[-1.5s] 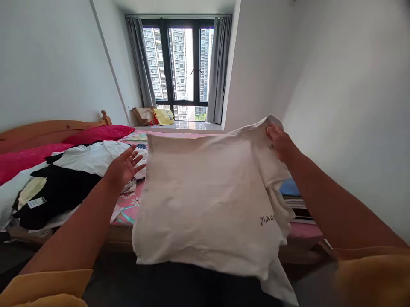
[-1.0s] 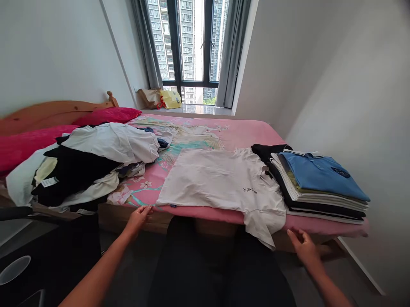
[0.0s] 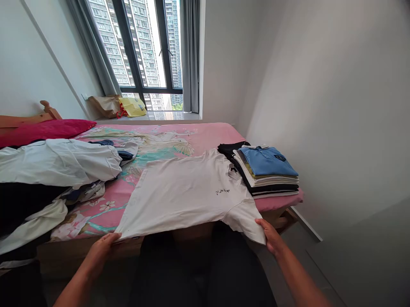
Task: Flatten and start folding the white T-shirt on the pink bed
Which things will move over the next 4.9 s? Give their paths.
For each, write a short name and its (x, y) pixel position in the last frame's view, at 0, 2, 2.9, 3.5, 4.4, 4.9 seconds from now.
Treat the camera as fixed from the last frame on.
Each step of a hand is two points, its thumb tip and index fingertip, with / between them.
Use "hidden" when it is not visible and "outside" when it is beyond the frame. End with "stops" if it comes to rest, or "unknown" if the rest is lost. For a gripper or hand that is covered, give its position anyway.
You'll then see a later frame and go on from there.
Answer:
white printed T-shirt: (191, 194) (190, 178) (187, 192) (190, 195) (188, 189) (190, 189)
right hand: (253, 219)/(252, 220) (225, 104)/(231, 101) (233, 218)/(232, 218) (251, 217)/(247, 213) (241, 215)/(244, 202) (263, 214)/(262, 209)

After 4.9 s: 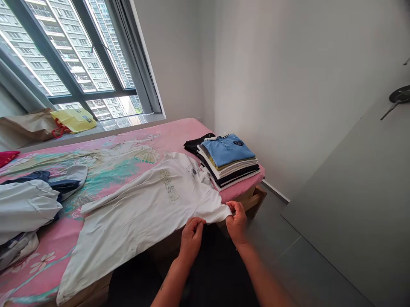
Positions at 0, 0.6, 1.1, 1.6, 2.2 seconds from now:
left hand: (203, 222)/(206, 224) (196, 220)/(198, 221) (138, 259)/(142, 257) (117, 278)/(118, 275) (120, 280)/(120, 275)

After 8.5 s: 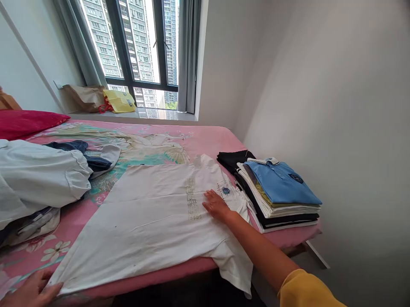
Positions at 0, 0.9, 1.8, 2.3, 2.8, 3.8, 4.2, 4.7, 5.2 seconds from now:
white printed T-shirt: (174, 213) (175, 210) (174, 203) (175, 204) (176, 204) (174, 211) (177, 210) (176, 212) (172, 215)
right hand: (207, 200)/(208, 191) (210, 177)/(216, 172) (211, 175)/(215, 171) (212, 174)/(215, 170) (207, 169)/(212, 165) (215, 191)/(220, 184) (216, 191)/(221, 185) (217, 228)/(222, 212) (228, 241)/(231, 227)

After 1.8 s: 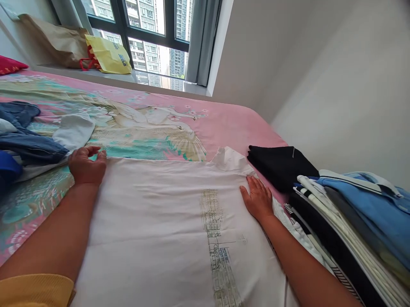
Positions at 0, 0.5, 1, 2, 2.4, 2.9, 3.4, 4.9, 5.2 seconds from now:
white printed T-shirt: (179, 239) (182, 239) (182, 237) (180, 274) (187, 277) outside outside outside outside
left hand: (141, 168)/(142, 159) (174, 173)/(174, 161) (173, 172)/(173, 159) (225, 297)/(221, 245) outside outside unknown
right hand: (244, 186)/(249, 177) (247, 185)/(251, 176) (237, 174)/(243, 165) (259, 226)/(263, 207) (261, 227)/(265, 209) outside/(285, 289) outside outside outside

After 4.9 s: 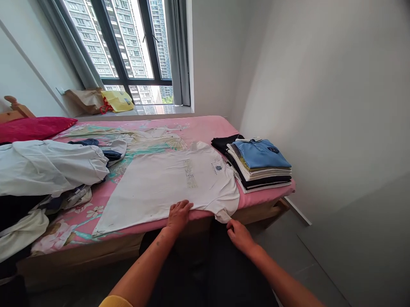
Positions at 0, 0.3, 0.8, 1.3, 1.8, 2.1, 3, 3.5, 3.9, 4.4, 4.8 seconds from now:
left hand: (188, 211)/(194, 205) (194, 211)/(196, 205) (219, 217)/(219, 216) (219, 220)/(217, 215) (216, 222)/(220, 219) (218, 221)/(219, 222) (223, 224)/(223, 223) (231, 203)/(235, 198) (225, 200)/(231, 197) (229, 205)/(233, 204) (229, 209)/(235, 208)
right hand: (232, 228)/(228, 225) (234, 216)/(233, 215) (241, 219)/(239, 218) (242, 219)/(240, 218) (238, 223)/(240, 217) (234, 226)/(237, 219) (239, 226)/(238, 225) (242, 228)/(239, 226) (238, 192)/(239, 194) (240, 189)/(238, 189) (232, 191)/(234, 184)

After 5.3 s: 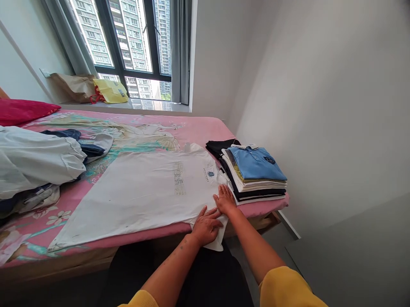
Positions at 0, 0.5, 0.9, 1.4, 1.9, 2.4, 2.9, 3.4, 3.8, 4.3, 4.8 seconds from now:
left hand: (216, 229)/(225, 229) (216, 219)/(221, 218) (224, 218)/(228, 205) (227, 221)/(231, 206) (227, 220)/(231, 206) (228, 231)/(232, 226) (117, 230)/(122, 219) (103, 232)/(108, 227) (128, 238)/(132, 226) (126, 226)/(127, 230) (123, 231)/(131, 227)
right hand: (215, 195)/(220, 186) (222, 202)/(227, 193) (224, 201)/(223, 195) (212, 187)/(218, 180) (208, 188)/(213, 180) (210, 189)/(217, 181) (210, 190)/(217, 182) (188, 202)/(187, 196) (172, 228)/(168, 222) (183, 218)/(183, 221) (183, 227)/(182, 225)

